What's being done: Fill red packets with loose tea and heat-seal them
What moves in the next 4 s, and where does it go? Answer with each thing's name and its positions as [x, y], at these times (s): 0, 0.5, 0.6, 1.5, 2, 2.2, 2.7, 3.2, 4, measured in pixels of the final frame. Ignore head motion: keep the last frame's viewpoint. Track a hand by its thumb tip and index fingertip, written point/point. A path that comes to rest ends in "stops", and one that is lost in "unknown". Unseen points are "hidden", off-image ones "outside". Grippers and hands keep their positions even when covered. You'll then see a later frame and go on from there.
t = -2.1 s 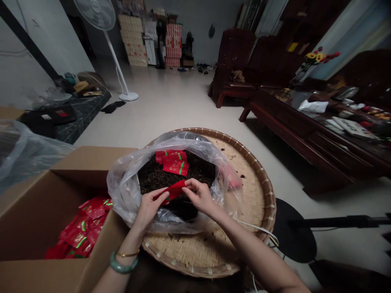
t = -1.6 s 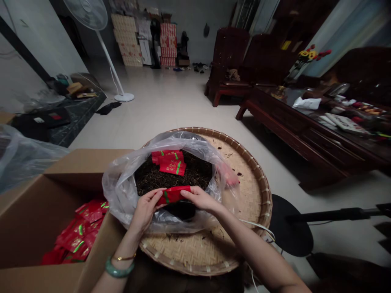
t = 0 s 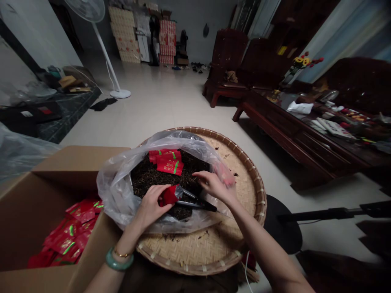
right hand: [197, 183]/[190, 178] [192, 187]/[187, 182] [193, 187]/[188, 182] [197, 170]/[190, 171] [184, 191]/[176, 179] [183, 195]/[175, 180] [181, 192]/[173, 186] [178, 194]/[168, 183] [195, 185]/[189, 176]

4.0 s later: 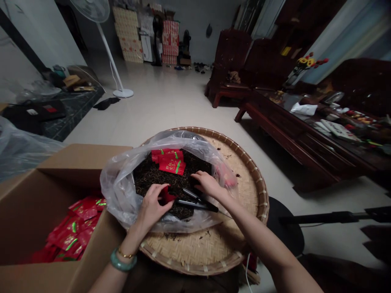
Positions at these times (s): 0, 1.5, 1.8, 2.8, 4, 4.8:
red tea packet: [166, 196] [166, 194] [166, 196] [172, 196] [168, 207] [170, 208]
left hand: [171, 198]/[170, 185] [170, 198]/[169, 184] [168, 199]/[168, 184] [174, 206]/[172, 200] [176, 210]/[178, 203] [173, 211]/[180, 204]
right hand: [197, 185]/[191, 176] [179, 187]/[176, 183] [176, 197]/[173, 192] [178, 190]/[176, 181] [185, 219]/[181, 213] [180, 207]/[182, 211]

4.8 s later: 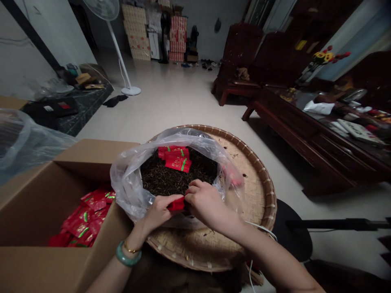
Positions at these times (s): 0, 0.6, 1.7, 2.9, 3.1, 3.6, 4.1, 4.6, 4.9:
red tea packet: [176, 204] [175, 198] [179, 197] [174, 194] [176, 196] [179, 200] [180, 200] [178, 200] [180, 197]
black corded heat sealer: [201, 199] [204, 199] [199, 200] [202, 185] [197, 185] [193, 186] [194, 185] [194, 184] [195, 182]
left hand: [179, 207]/[185, 200] [180, 203]/[181, 191] [187, 201]/[185, 195] [184, 196]/[182, 191] [186, 198]/[184, 194] [190, 205]/[187, 198] stops
right hand: [186, 203]/[188, 207] [191, 184]/[190, 186] [184, 177]/[184, 182] [199, 193]/[198, 181] [195, 193]/[192, 182] [190, 190]/[187, 188] [192, 190]/[190, 183] [192, 191]/[189, 185] [194, 187]/[192, 181]

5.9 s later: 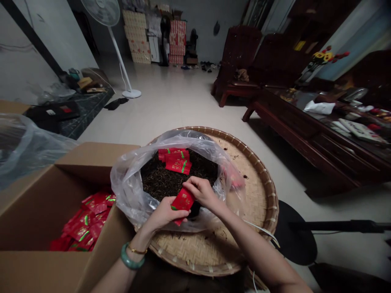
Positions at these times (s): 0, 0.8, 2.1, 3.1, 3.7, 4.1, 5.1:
red tea packet: [178, 165] [178, 173] [178, 199] [179, 191] [179, 193] [179, 192] [175, 192]
left hand: [190, 213]/[186, 208] [165, 182]/[162, 173] [177, 192]/[178, 191] [174, 191]/[175, 185] [171, 187]/[178, 183] [172, 191]/[169, 179] [179, 198]/[177, 184]
right hand: [186, 181]/[187, 187] [175, 178]/[177, 177] [187, 187]/[181, 181] [183, 191]/[182, 190] [188, 191]/[177, 191] [192, 181]/[177, 191] [199, 181]/[192, 173]

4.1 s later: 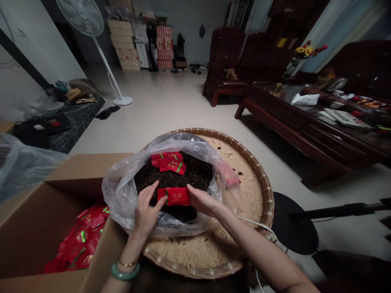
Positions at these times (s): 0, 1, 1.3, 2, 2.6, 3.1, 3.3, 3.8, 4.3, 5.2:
left hand: [167, 196]/[163, 184] [175, 202]/[171, 188] [175, 202]/[171, 188] [174, 201]/[171, 189] [174, 202]/[171, 190] [175, 203]/[173, 190] [174, 202]/[172, 190] [175, 202]/[170, 189] stops
right hand: [185, 184]/[171, 195] [195, 183]/[187, 175] [193, 179]/[188, 178] [201, 171]/[197, 165] [192, 170]/[183, 177] [177, 185]/[174, 188] [176, 188]/[172, 185] [176, 188]/[172, 183] [202, 188]/[198, 180] [190, 178]/[191, 177]

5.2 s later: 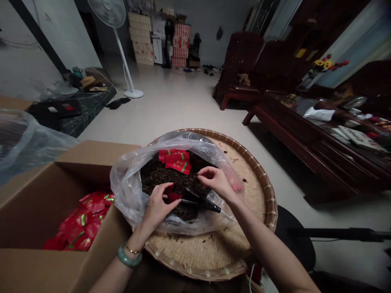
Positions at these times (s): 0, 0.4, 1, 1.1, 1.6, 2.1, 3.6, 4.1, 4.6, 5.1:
red tea packet: [172, 195] [171, 193] [172, 195] [172, 195] [172, 197] [171, 198] [177, 206] [178, 204] [179, 206] [177, 203]
left hand: [178, 198]/[173, 185] [177, 198]/[173, 185] [178, 200]/[174, 186] [178, 200]/[174, 186] [177, 201]/[174, 188] [177, 203]/[173, 186] [182, 196]/[185, 197] [181, 192]/[184, 195] [186, 199]/[186, 195] [187, 200]/[183, 194]
right hand: [197, 177]/[198, 177] [185, 181]/[183, 180] [182, 192]/[176, 188] [184, 193]/[178, 189] [180, 196]/[176, 194] [180, 202]/[177, 202] [185, 192]/[184, 191] [183, 193]/[185, 195] [181, 192]/[183, 195] [196, 206]/[195, 192]

